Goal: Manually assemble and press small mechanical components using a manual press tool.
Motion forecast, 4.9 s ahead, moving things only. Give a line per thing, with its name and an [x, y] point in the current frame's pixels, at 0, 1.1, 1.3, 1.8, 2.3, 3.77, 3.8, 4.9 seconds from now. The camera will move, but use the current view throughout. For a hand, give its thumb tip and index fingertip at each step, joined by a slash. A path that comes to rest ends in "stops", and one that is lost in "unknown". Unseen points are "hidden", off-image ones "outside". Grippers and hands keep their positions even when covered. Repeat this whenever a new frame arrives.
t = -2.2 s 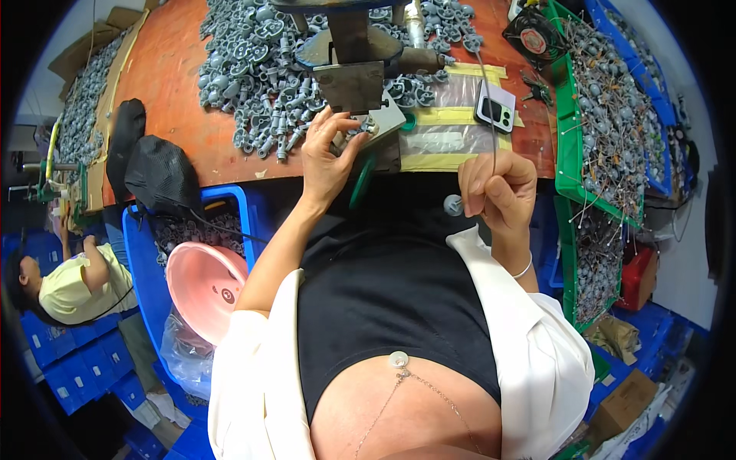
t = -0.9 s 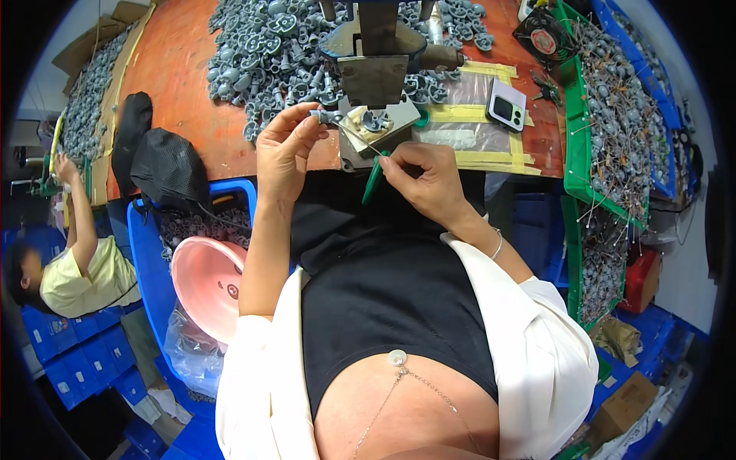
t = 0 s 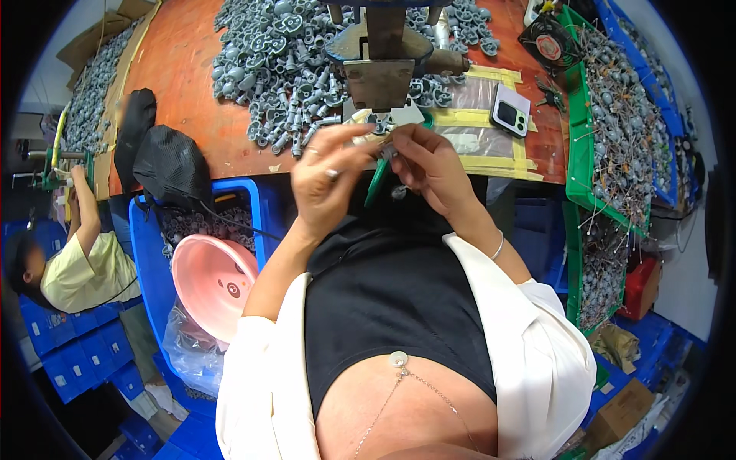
press lever with red knob: [440, 25] [440, 25] [440, 25] [443, 190] [442, 23] stops
wire rod with gray ball: [385, 155] [382, 158] [387, 150] [396, 170] [406, 193] hidden hidden hidden
wire rod with gray ball: hidden hidden hidden hidden hidden [612, 95] [608, 99] [474, 197]
gray plastic lower housing half: [378, 121] [378, 121] [378, 121] [379, 153] [380, 195] hidden hidden hidden
gray plastic upper housing half: [386, 149] [374, 123] [378, 116] [377, 147] [376, 186] hidden hidden hidden
gray plastic lower housing half: hidden hidden hidden hidden hidden [275, 115] [275, 113] [379, 123]
left hand: [369, 156]/[377, 144] [367, 136]/[370, 122] [369, 134]/[371, 122] [362, 133]/[363, 123] [327, 166]/[340, 180] [283, 115]/[274, 99] [283, 113]/[273, 97] [348, 123]/[346, 102]
right hand: [401, 138]/[393, 148] [388, 141]/[396, 140] [461, 57]/[453, 65] [422, 203]/[447, 189] [618, 80]/[617, 78] [642, 67]/[626, 54] [635, 68]/[618, 54] [497, 187]/[474, 185]

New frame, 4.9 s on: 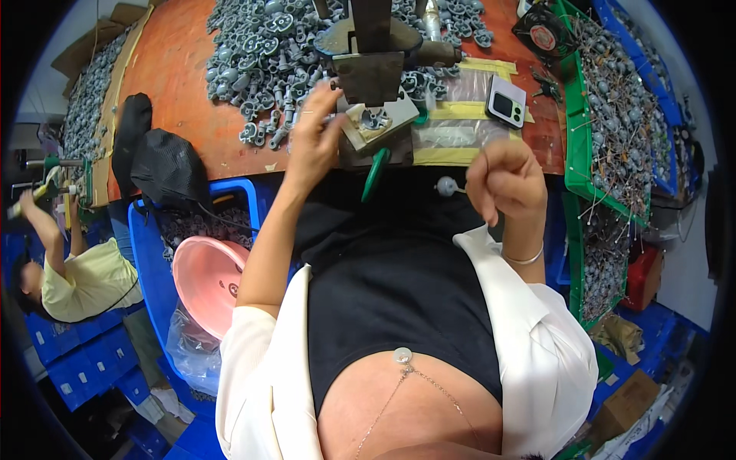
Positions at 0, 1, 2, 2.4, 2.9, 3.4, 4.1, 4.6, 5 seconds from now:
press lever with red knob: [432, 17] [432, 17] [432, 17] [432, 17] [432, 17] [444, 183] [441, 3] stops
wire rod with gray ball: [471, 190] hidden [380, 145] [371, 139] [386, 137] [284, 100] [159, 76] hidden hidden
gray plastic lower housing half: [373, 120] [373, 120] [373, 120] [373, 120] [373, 120] [275, 82] [162, 59] hidden hidden
gray plastic upper housing half: hidden [321, 122] [380, 141] [367, 120] [378, 113] [280, 78] [162, 57] hidden hidden
gray plastic lower housing half: hidden hidden hidden hidden hidden hidden hidden [258, 127] [229, 138]
left hand: [343, 120]/[341, 98] [313, 120]/[326, 97] [363, 155]/[364, 139] [360, 131]/[358, 119] [364, 128]/[367, 116] [357, 132]/[355, 117] [130, 109]/[136, 91] [263, 130]/[253, 120] [242, 128]/[230, 118]

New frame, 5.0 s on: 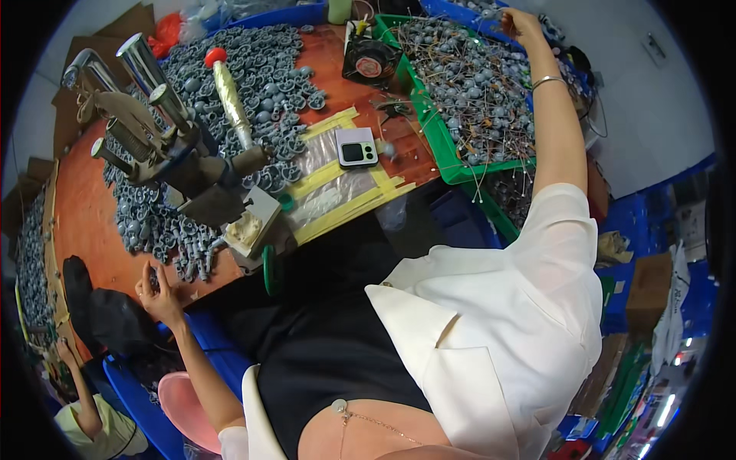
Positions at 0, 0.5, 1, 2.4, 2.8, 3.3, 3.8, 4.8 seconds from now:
wire rod with gray ball: [497, 18] [454, 59] [337, 222] [250, 270] [246, 267] [232, 256] [242, 238] [268, 234]
gray plastic lower housing half: [154, 279] [225, 239] [245, 226] stops
gray plastic upper housing half: hidden hidden hidden [217, 248] [246, 256] [241, 254] [253, 238] [248, 221]
left hand: [162, 267]/[150, 261] [233, 245]/[219, 227] [233, 245]/[212, 229] [223, 259]/[211, 238] [243, 269]/[235, 245] [207, 265]/[215, 250] [174, 266]/[155, 258] [248, 236]/[242, 224]
right hand: [506, 6]/[509, 17] [477, 42]/[469, 40] [354, 207]/[345, 204] [255, 280]/[273, 300] [253, 263]/[263, 277] [252, 255]/[243, 249] [263, 239]/[253, 230] [271, 205]/[276, 204]

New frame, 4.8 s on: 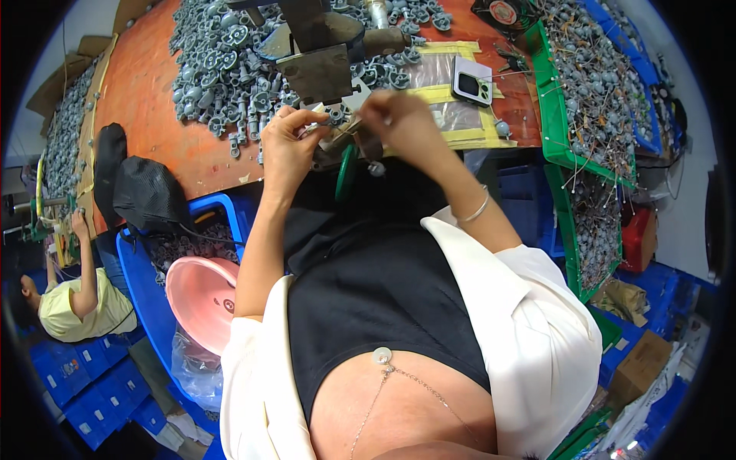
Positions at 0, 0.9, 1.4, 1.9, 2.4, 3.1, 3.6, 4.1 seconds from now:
wire rod with gray ball: [351, 136] [346, 141] [353, 222] [82, 124] hidden hidden hidden hidden
wire rod with gray ball: [500, 113] [500, 113] [500, 113] [500, 113] [500, 113] [492, 126] [466, 136] [354, 153]
gray plastic lower housing half: [336, 117] [336, 117] [358, 214] [82, 115] hidden hidden hidden hidden
gray plastic upper housing half: [332, 116] [330, 119] [355, 200] [82, 112] hidden hidden hidden hidden
gray plastic upper housing half: hidden hidden hidden hidden hidden hidden [293, 126] [252, 148]
left hand: [327, 131]/[324, 117] [315, 150]/[310, 148] [327, 217]/[346, 222] [91, 115]/[94, 108] [236, 44]/[227, 48] [332, 126]/[324, 114] [302, 137]/[284, 119] [259, 161]/[254, 152]
right hand: [367, 106]/[371, 107] [619, 299]/[664, 293] outside [559, 388]/[549, 370] [516, 80]/[513, 77] [526, 95]/[508, 74] [462, 141]/[446, 143] [354, 159]/[350, 162]

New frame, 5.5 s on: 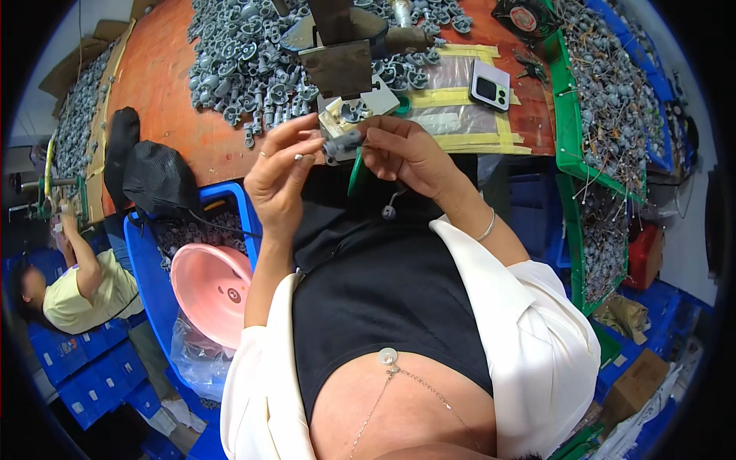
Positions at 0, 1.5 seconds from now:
wire rod with gray ball: [374, 161] [353, 137]
gray plastic upper housing half: [343, 143] [343, 113]
left hand: [325, 158]/[330, 143] [341, 124]/[330, 119]
right hand: [371, 133]/[359, 138] [357, 132]/[364, 112]

